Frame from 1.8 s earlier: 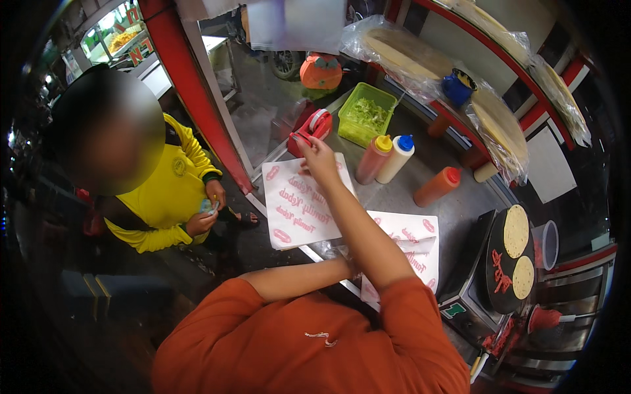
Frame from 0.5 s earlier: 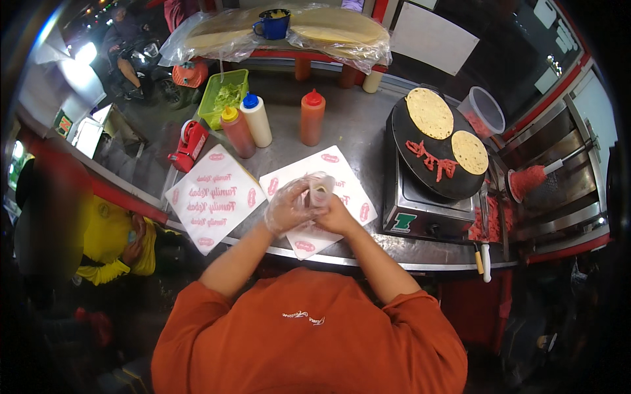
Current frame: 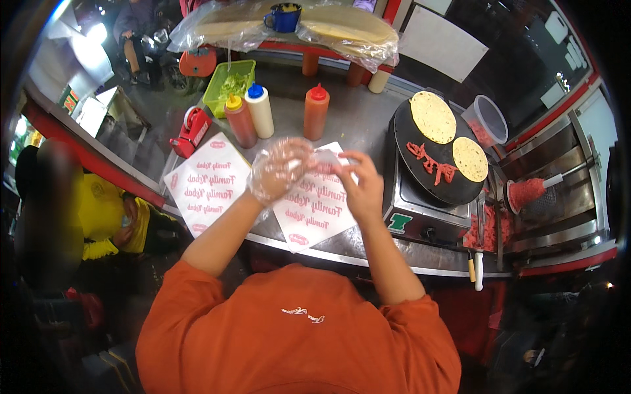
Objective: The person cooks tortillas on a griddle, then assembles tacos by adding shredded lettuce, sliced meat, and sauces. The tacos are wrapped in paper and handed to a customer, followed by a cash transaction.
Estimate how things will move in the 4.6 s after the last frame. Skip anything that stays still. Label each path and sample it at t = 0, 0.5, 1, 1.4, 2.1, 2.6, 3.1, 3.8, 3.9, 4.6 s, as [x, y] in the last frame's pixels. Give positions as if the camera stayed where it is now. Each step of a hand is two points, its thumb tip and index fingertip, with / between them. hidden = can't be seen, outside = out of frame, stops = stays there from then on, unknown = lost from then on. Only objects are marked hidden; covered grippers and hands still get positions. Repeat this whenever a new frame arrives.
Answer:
paper-wrapped kebab roll: [317, 164] [324, 179] [330, 180] [317, 183] stops
left hand: [310, 170]/[311, 163] [312, 210]/[311, 201] [310, 221]/[309, 220] [303, 200]/[302, 204] [296, 189]/[294, 182] [254, 206]/[251, 205] [260, 210]/[258, 211] [260, 206]/[260, 208] [260, 208]/[260, 210] [181, 257]/[209, 239]
right hand: [335, 172]/[337, 173] [218, 159]/[220, 148] [185, 161]/[188, 163] [322, 187]/[322, 184] [249, 202]/[242, 178] unknown

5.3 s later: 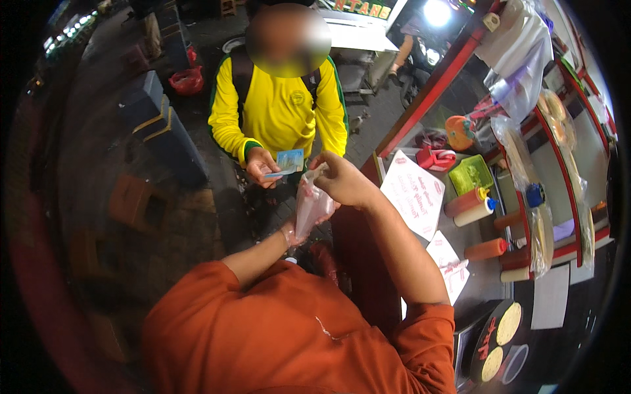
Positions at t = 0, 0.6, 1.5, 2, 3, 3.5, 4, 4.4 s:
small plastic takeaway bag: [313, 204] [334, 156] [333, 139] [357, 190] stops
blue banknote: [288, 163] [321, 177] [375, 255] [376, 345] [369, 322] [369, 216] [370, 255] [358, 344]
metal tongs: hidden hidden [471, 392] outside [511, 342] [455, 230] [500, 365] [493, 377]
larger round tortilla: [509, 323] [509, 323] [509, 323] [509, 323] [516, 321] [435, 206] [417, 195] [417, 195]
smaller round tortilla: [492, 363] [492, 363] [492, 363] [492, 363] [492, 363] [492, 363] [492, 363] [504, 352]
left hand: [329, 197]/[340, 198] [323, 180]/[329, 181] [315, 173]/[330, 175] [381, 348]/[381, 347] [375, 323]/[377, 321] [372, 218]/[381, 197] [378, 258]/[380, 256] [359, 348]/[373, 342]
right hand: [313, 175]/[313, 173] [335, 171]/[337, 171] [380, 258]/[382, 252] [459, 392]/outside [500, 349]/[507, 344] [450, 250]/[448, 245] [479, 379]/[493, 376] [478, 393]/[487, 388]

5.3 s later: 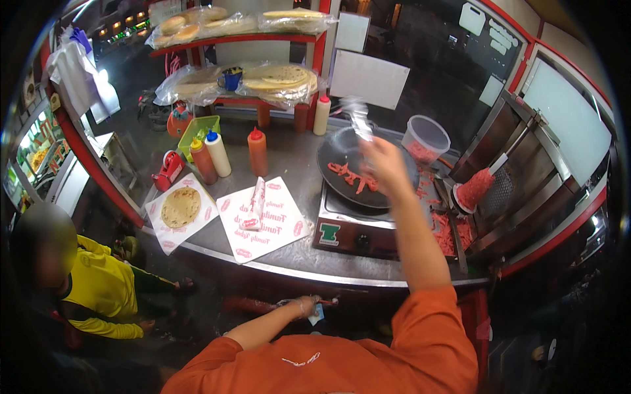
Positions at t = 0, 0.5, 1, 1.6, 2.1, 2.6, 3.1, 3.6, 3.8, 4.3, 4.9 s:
blue banknote: [314, 313] [296, 316] [257, 289] [265, 293] [261, 299] [252, 297] [250, 303] [249, 300] [253, 300] [256, 303] [272, 312]
metal tongs: [359, 122] [436, 224] stops
wooden cash drawer: [320, 298] [320, 298] [327, 300] [323, 319] stops
black smartphone: hidden hidden hidden hidden [303, 314] [303, 314] [310, 315] [307, 305] stops
pile of loose banknotes: hidden hidden hidden [316, 310] [317, 317] [318, 316] [317, 321] [315, 328] [315, 328] [322, 324] [322, 317]
left hand: [318, 317]/[320, 304] [300, 314]/[307, 295] [259, 285]/[261, 269] [267, 290]/[270, 275] [264, 296]/[267, 281] [254, 293]/[256, 279] [251, 300]/[252, 286] [251, 298]/[253, 283] [255, 297]/[257, 281] [259, 299]/[261, 284] [275, 309]/[278, 295]
right hand: [364, 142]/[362, 144] [429, 232]/[431, 227] [318, 315]/[326, 316] [336, 360]/[331, 361] [324, 324]/[320, 324] [314, 315]/[314, 305] [325, 326]/[324, 310] [312, 305]/[314, 300] [316, 302]/[320, 299] [338, 327]/[338, 321] [340, 319]/[340, 313]

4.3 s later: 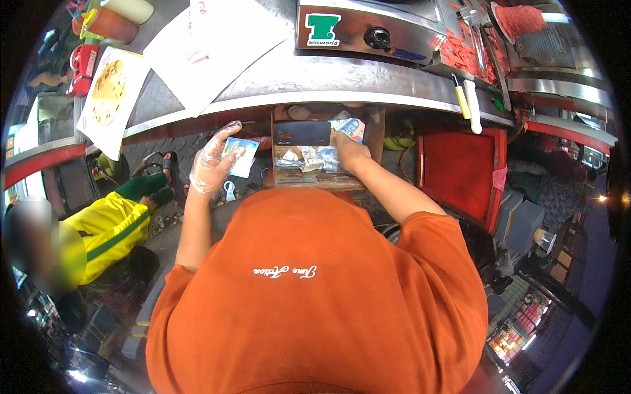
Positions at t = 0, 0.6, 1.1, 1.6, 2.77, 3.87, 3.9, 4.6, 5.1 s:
blue banknote: [239, 157] [262, 163] [277, 141] [261, 144] [247, 145] [249, 140] [247, 139] [213, 153] [209, 108]
pile of loose banknotes: [325, 153] [326, 147] [321, 148] [320, 148] [318, 140] [319, 151] [319, 150] [327, 148] [321, 133]
left hand: [240, 151]/[236, 129] [265, 158]/[264, 136] [278, 137]/[281, 115] [261, 140]/[259, 118] [247, 141]/[245, 120] [250, 135]/[247, 115] [248, 134]/[245, 115] [212, 150]/[204, 132] [205, 101]/[197, 84]
right hand: [345, 154]/[343, 145] [348, 146]/[347, 138] [342, 141]/[337, 133] [324, 135]/[328, 129] [339, 142]/[342, 128] [334, 169]/[348, 163] [333, 170]/[348, 164] [353, 164]/[347, 153] [468, 46]/[481, 52]

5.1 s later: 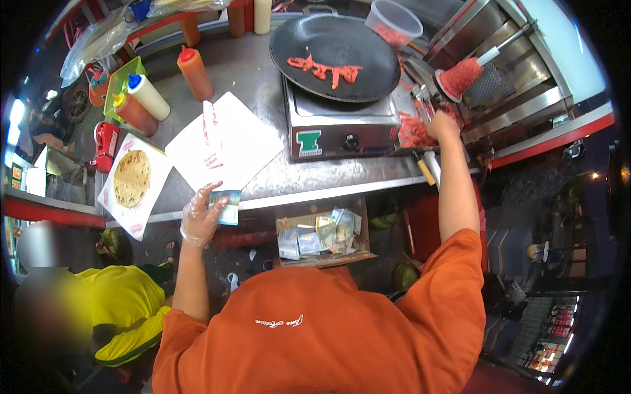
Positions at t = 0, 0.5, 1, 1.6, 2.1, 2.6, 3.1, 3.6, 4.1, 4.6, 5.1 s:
blue banknote: [226, 207] [200, 232] [224, 210] [196, 238] [216, 242] [227, 221] [222, 228] [225, 244] [247, 247] [217, 284] outside
metal tongs: [427, 106] [427, 95] [327, 66] [427, 110] [418, 120] [418, 120] [418, 120] [418, 120] hidden hidden hidden
wooden cash drawer: [321, 234] [321, 234] [321, 234] [321, 234] [321, 234] [321, 234] [332, 225] [331, 225] hidden hidden hidden
left hand: [223, 200]/[215, 186] [196, 228]/[189, 219] [222, 205]/[214, 192] [196, 236]/[190, 224] [213, 237]/[210, 224] [226, 216]/[224, 204] [220, 221]/[217, 210] [223, 239]/[219, 231] [244, 242]/[234, 234] [214, 285]/[204, 278] [230, 381]/[227, 376]
right hand: [424, 120]/[436, 120] [440, 105]/[450, 101] [342, 64]/[363, 83] [429, 115]/[443, 113] [360, 164]/[358, 181] [359, 136]/[365, 143] [350, 236]/[337, 232] [341, 223]/[330, 226] [333, 200]/[329, 202] [226, 261]/[223, 256] outside

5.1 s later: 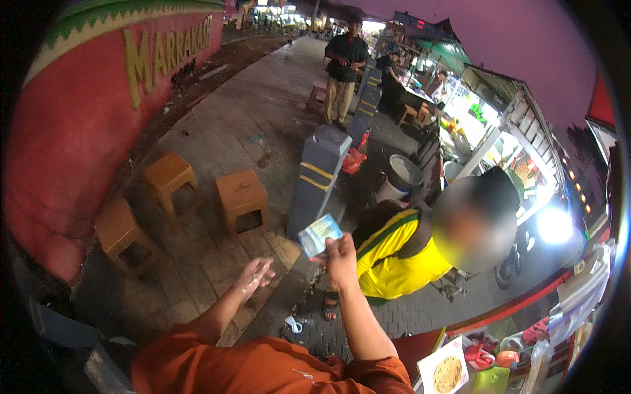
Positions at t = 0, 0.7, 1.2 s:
blue banknote: [320, 236] [318, 319] [356, 325]
left hand: [268, 266]/[270, 264] [241, 318]/[236, 320] [332, 315]/[330, 312]
right hand: [328, 239]/[329, 237] [326, 320]/[320, 315] [365, 322]/[362, 319]

